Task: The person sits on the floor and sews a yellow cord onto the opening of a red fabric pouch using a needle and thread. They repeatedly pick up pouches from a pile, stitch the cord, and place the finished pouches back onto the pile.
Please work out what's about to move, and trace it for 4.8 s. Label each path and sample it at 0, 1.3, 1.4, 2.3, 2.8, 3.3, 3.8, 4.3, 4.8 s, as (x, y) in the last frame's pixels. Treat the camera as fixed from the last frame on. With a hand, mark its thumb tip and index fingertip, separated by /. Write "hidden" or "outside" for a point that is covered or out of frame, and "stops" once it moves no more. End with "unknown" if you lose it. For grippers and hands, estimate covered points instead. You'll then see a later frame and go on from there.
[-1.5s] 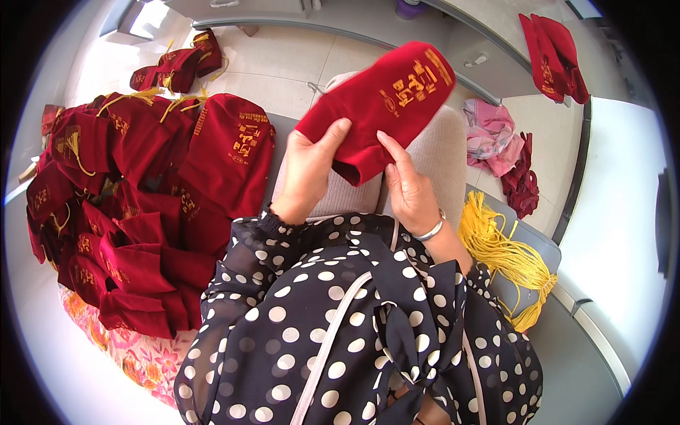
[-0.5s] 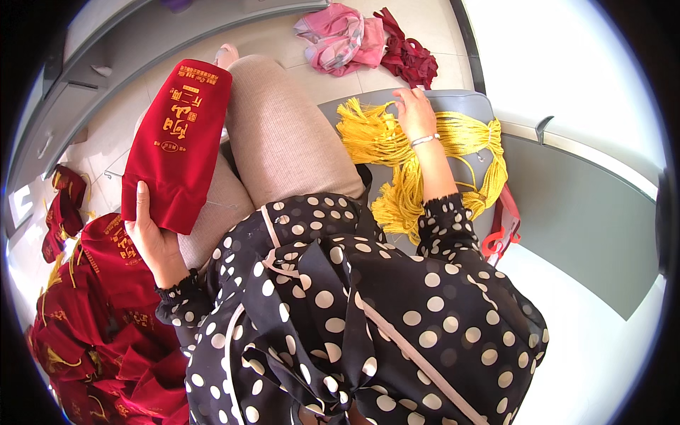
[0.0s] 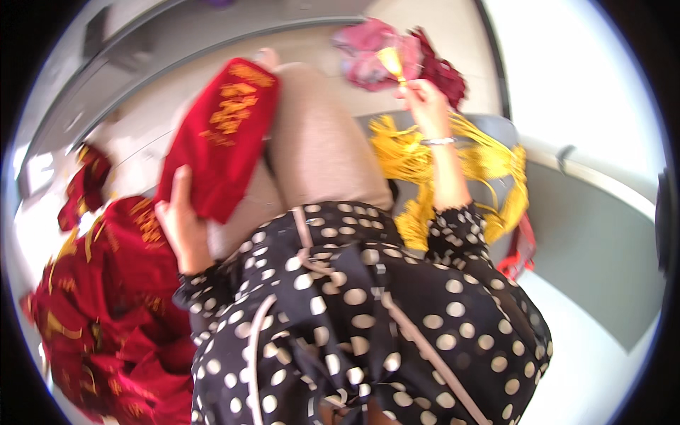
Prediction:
red fabric pouch with gold print: (220, 138) (247, 165) (243, 171) (252, 163) (217, 136) (192, 135) (145, 138) (137, 142) (115, 144)
yellow tasseled cord: (425, 112) (296, 119) (293, 129) (300, 112) (267, 111) (276, 116) (233, 100) (182, 101) (245, 59)
long metal threading needle: hidden hidden hidden hidden hidden (255, 170) (255, 167) (258, 151) (399, 62)
left hand: (195, 183)/(185, 163) (231, 164)/(228, 148) (226, 164)/(221, 148) (230, 158)/(231, 148) (189, 144)/(187, 130) (171, 141)/(170, 130) (119, 150)/(119, 141) (111, 152)/(114, 141) (89, 161)/(93, 149)
right hand: (402, 88)/(402, 89) (184, 136)/(175, 132) (189, 151)/(178, 146) (180, 124)/(181, 121) (254, 160)/(271, 157) (265, 188)/(263, 184) (301, 189)/(295, 180) (305, 154)/(302, 153) (417, 97)/(406, 101)

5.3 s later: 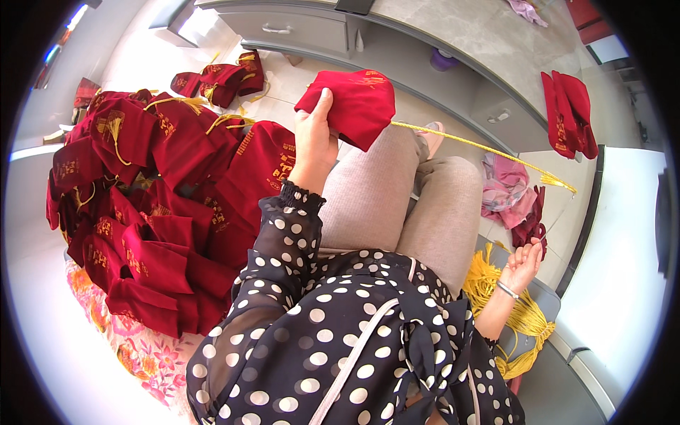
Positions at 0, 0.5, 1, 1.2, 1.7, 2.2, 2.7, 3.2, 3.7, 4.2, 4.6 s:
red fabric pouch with gold print: (351, 104) (371, 118) (366, 89) (416, 132) (423, 171) (415, 143) (419, 189) (413, 155) (405, 142) (378, 108) (333, 78)
yellow tasseled cord: (457, 138) (469, 153) (493, 117) (513, 140) (521, 90) (437, 71) (453, 97) (416, 76) (379, 207) (326, 44) (392, 117)
long metal threading needle: (555, 221) (562, 222) (559, 186) (559, 147) (505, 107) (471, 100) (440, 110) (404, 99) (409, 212) (415, 200) (476, 201)
left hand: (325, 89)/(331, 86) (367, 126)/(367, 121) (383, 109)/(374, 103) (386, 95)/(385, 104) (397, 127)/(408, 133) (413, 164)/(414, 144) (410, 161)/(413, 152) (401, 133)/(403, 121) (395, 119)/(398, 108) (365, 87)/(365, 77) (302, 59)/(308, 56)
right hand: (541, 244)/(533, 239) (546, 240)/(542, 232) (554, 196)/(551, 184) (547, 157)/(541, 145) (473, 114)/(468, 111) (451, 125)/(441, 116) (431, 125)/(422, 132) (411, 212)/(417, 214) (407, 224)/(417, 236) (422, 229)/(415, 235) (486, 228)/(478, 232)

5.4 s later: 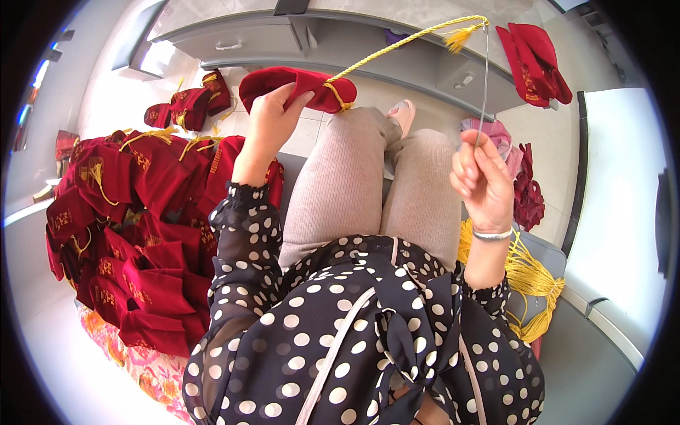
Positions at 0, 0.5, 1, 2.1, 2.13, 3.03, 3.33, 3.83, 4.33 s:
red fabric pouch with gold print: (300, 87) (368, 141) (359, 142) (362, 144) (361, 143) (341, 123) (341, 126) (315, 104) (297, 92)
yellow tasseled cord: (388, 49) (413, 58) (390, 56) (363, 102) (362, 102) (347, 81) (341, 85) (275, 71) (358, 120)
long metal threading needle: (484, 90) (431, 59) (393, 59) (351, 206) (351, 206) (377, 202) (389, 203) (371, 168) (386, 155)
left hand: (309, 95)/(298, 99) (340, 125)/(349, 118) (348, 134)/(352, 124) (346, 129)/(347, 118) (345, 127)/(346, 117) (326, 103)/(328, 96) (313, 101)/(314, 95) (280, 91)/(286, 85) (271, 87)/(280, 78)
right hand: (482, 149)/(463, 138) (412, 69)/(404, 69) (366, 99)/(362, 100) (377, 164)/(383, 161) (373, 180)/(380, 179) (388, 225)/(400, 228) (401, 233)/(413, 234) (400, 196)/(391, 198) (414, 190)/(408, 182)

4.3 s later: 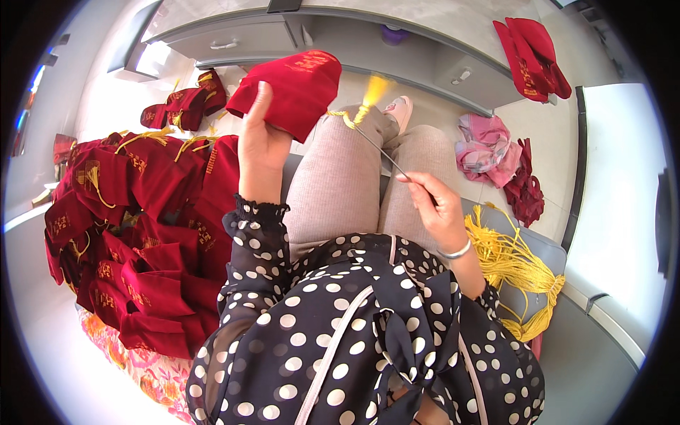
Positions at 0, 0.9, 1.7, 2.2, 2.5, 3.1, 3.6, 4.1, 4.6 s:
red fabric pouch with gold print: (290, 90) (370, 121) (327, 149) (96, 148) (98, 192) (107, 189) stops
yellow tasseled cord: (353, 117) (393, 177) (372, 196) (189, 138) hidden hidden hidden hidden hidden
long metal threading needle: (382, 152) (468, 92) (397, 86) (414, 82) (414, 80) (420, 88) (421, 93) (373, 101) (390, 94)
red fabric pouch with gold print: (221, 178) (221, 178) (221, 178) (221, 178) (221, 178) (221, 178) (221, 178) (255, 177) (325, 174)
left hand: (264, 86)/(274, 76) (328, 143)/(343, 125) (313, 150)/(323, 147) (128, 170)/(127, 149) (123, 193)/(139, 181) (227, 197)/(209, 189) (224, 213)/(219, 217) (217, 204)/(208, 202) (244, 160)/(250, 169)
right hand: (411, 187)/(405, 179) (459, 138)/(448, 131) (411, 108)/(407, 113) (435, 104)/(426, 107) (428, 109)/(419, 113) (431, 118)/(423, 120) (433, 122)/(423, 125) (390, 125)/(385, 115) (394, 139)/(391, 142)

